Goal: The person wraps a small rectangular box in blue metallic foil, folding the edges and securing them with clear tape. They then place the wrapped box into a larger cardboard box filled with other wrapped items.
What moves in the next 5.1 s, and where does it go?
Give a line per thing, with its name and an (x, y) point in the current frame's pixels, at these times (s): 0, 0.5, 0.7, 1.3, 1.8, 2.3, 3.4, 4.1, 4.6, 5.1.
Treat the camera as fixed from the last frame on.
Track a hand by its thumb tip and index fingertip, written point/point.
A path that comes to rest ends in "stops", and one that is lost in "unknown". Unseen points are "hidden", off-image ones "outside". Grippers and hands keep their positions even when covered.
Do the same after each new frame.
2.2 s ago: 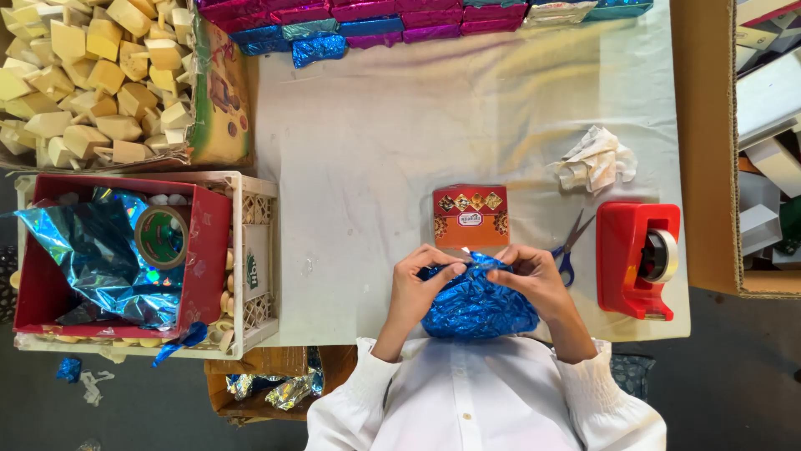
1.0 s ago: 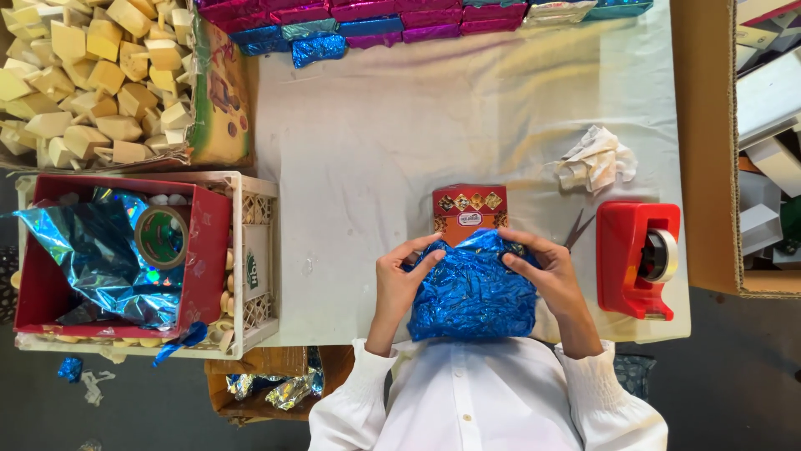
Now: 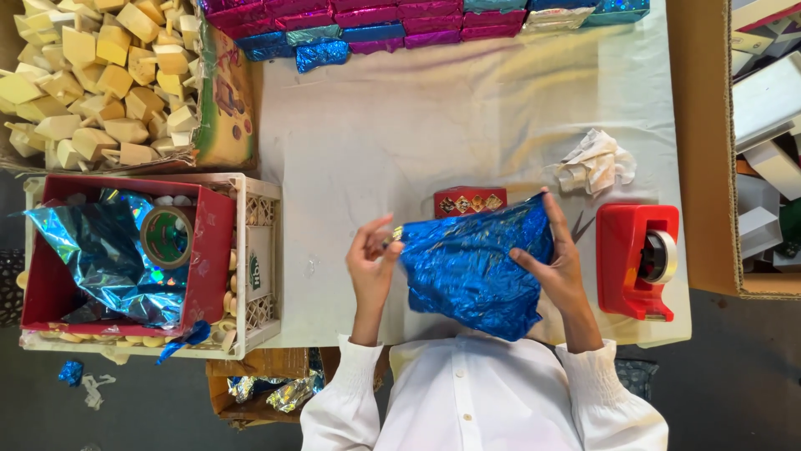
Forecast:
blue metallic foil sheet with silver back: (476, 266) (435, 274) (359, 276) (443, 228) (418, 232) (441, 200) (445, 206) (449, 207) (455, 214) (448, 214)
small red and orange box with white underside: (469, 203) (469, 203) (469, 203) (488, 221) (499, 231) (539, 245) (460, 224) (452, 219) stops
left hand: (401, 243)/(389, 220) (365, 230)/(368, 229) (272, 239)/(290, 238) (470, 303)/(467, 284) (422, 248)/(424, 221) (437, 241)/(418, 216) (452, 267)/(414, 231) (460, 267)/(413, 242) (420, 264)/(402, 246) (390, 274)/(382, 266)
right hand: (510, 253)/(545, 193) (494, 254)/(519, 196) (513, 243)/(530, 203) (486, 253)/(485, 216) (500, 260)/(514, 204) (535, 286)/(544, 223) (473, 215)/(484, 204) (463, 221)/(469, 195) (481, 217)/(493, 192) (505, 234)/(503, 205)

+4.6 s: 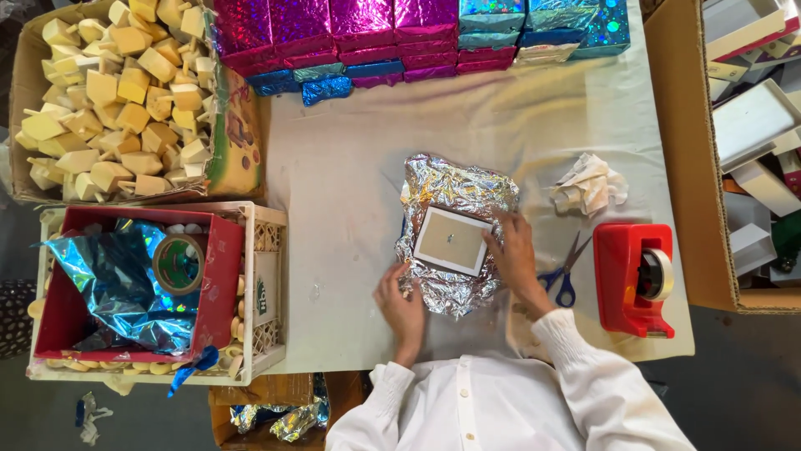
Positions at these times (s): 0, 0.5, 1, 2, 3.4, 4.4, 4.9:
left hand: (423, 282)/(404, 265) (393, 294)/(385, 286) (442, 277)/(421, 229) (437, 270)/(425, 237) (404, 300)/(389, 292) (401, 179)/(380, 168) (392, 153)/(385, 138)
right hand: (481, 235)/(491, 212) (504, 252)/(501, 225) (479, 260)/(493, 212) (483, 271)/(480, 234) (512, 307)/(506, 295) (505, 168)/(506, 162) (507, 148)/(510, 140)

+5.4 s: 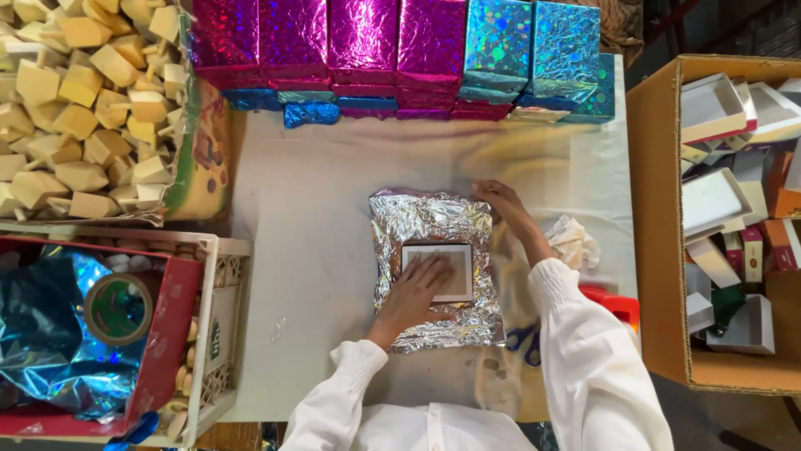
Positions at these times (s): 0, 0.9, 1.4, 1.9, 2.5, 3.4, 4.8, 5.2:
blue metallic foil sheet with silver back: (436, 269) (437, 287) (436, 288) (431, 286) (433, 286) (433, 285) (436, 279) (432, 272)
small red and orange box with white underside: (437, 272) (438, 262) (436, 267) (426, 270) (420, 270) (435, 274) (442, 271) hidden
left hand: (454, 317)/(454, 267) (450, 307)/(455, 268) (444, 297)/(428, 279) (419, 307)/(414, 277) (408, 261)/(405, 254) (439, 309)/(438, 270) (436, 300)/(442, 279) (437, 301)/(441, 285)
right hand: (477, 187)/(474, 185) (442, 246)/(442, 235) (448, 292)/(436, 267) (444, 299)/(430, 269) (441, 300)/(428, 274) (448, 303)/(437, 278) (466, 342)/(456, 326) (455, 298)/(457, 294)

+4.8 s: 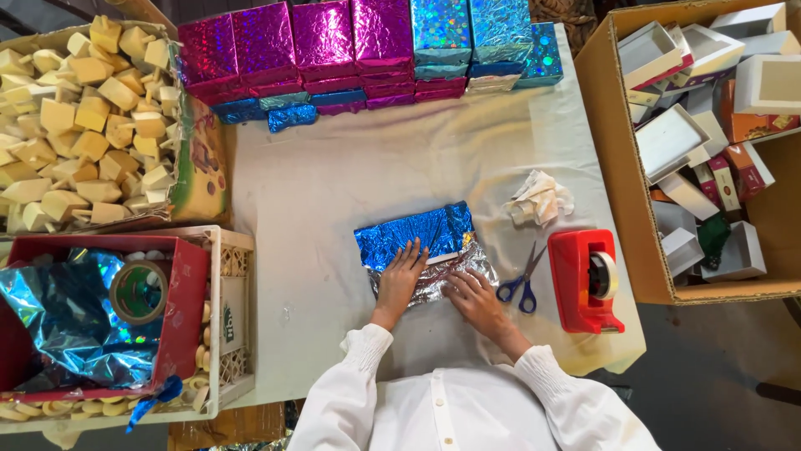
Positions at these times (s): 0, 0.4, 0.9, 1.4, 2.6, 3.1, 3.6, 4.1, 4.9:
left hand: (424, 268)/(426, 247) (424, 267)/(426, 253) (424, 285)/(414, 257) (355, 270)/(346, 267) (419, 250)/(407, 212) (420, 249)/(409, 216) (422, 247)/(411, 216) (420, 249)/(416, 245) (418, 249)/(414, 245)
right hand: (456, 301)/(444, 287) (437, 258)/(439, 254) (432, 248)/(437, 248) (431, 249)/(434, 249) (430, 247)/(437, 240) (432, 249)/(425, 239) (430, 264)/(424, 245) (465, 259)/(474, 240) (423, 257)/(429, 243)

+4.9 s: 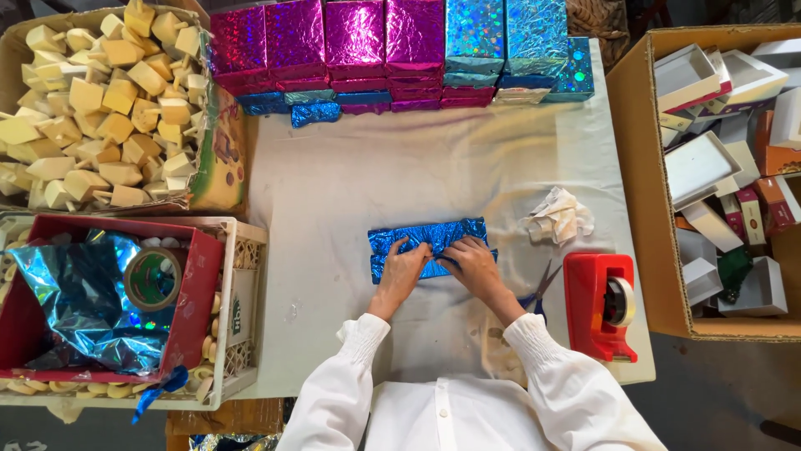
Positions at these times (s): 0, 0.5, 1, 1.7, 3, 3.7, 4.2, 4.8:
left hand: (431, 257)/(427, 253) (402, 263)/(394, 246) (433, 289)/(435, 271) (431, 284)/(433, 272) (431, 286)/(426, 263) (432, 289)/(433, 274) (440, 285)/(442, 271) (443, 284)/(450, 262)
right hand: (435, 266)/(443, 253) (436, 261)/(446, 254) (437, 260)/(447, 254) (446, 283)/(441, 264) (442, 287)/(435, 266) (510, 259)/(520, 260) (466, 298)/(499, 268) (440, 330)/(466, 297)

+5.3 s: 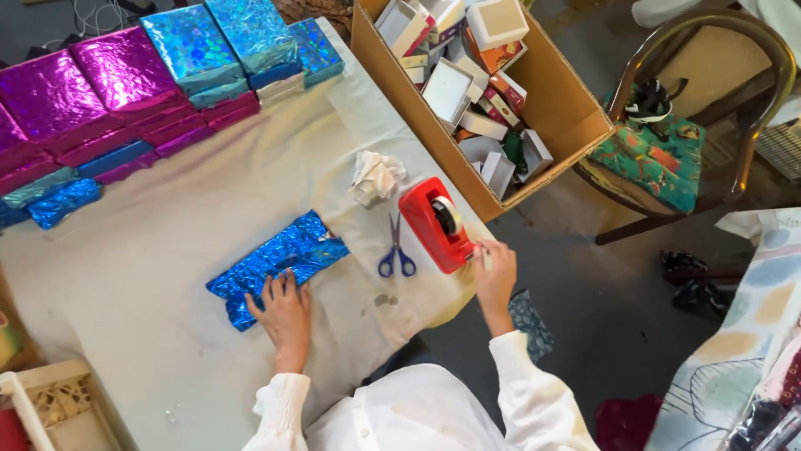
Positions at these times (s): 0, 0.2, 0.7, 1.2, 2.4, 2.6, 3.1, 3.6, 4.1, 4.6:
blue metallic foil sheet with silver back: (277, 268) (276, 268) (273, 269) (273, 271) (269, 271) (268, 272) (268, 272) (275, 273) (293, 274) (301, 274)
piece of clear tape: hidden hidden hidden (464, 247) (471, 268) (469, 269) (470, 267) (509, 307) (451, 330) (388, 322)
left hand: (304, 287)/(290, 272) (301, 287)/(287, 272) (294, 288)/(282, 275) (294, 289)/(283, 277) (290, 290)/(280, 278) (288, 289)/(280, 278) (287, 286)/(280, 282) (290, 284)/(289, 286) (300, 284)/(291, 268) (299, 281)/(283, 253)
right hand: (470, 248)/(472, 242) (469, 238)/(473, 236) (467, 244)/(468, 246) (472, 253)/(469, 251) (476, 272)/(488, 265) (471, 272)/(485, 265) (468, 268)/(482, 267) (510, 313)/(509, 301) (456, 333)/(453, 329) (394, 326)/(391, 319)

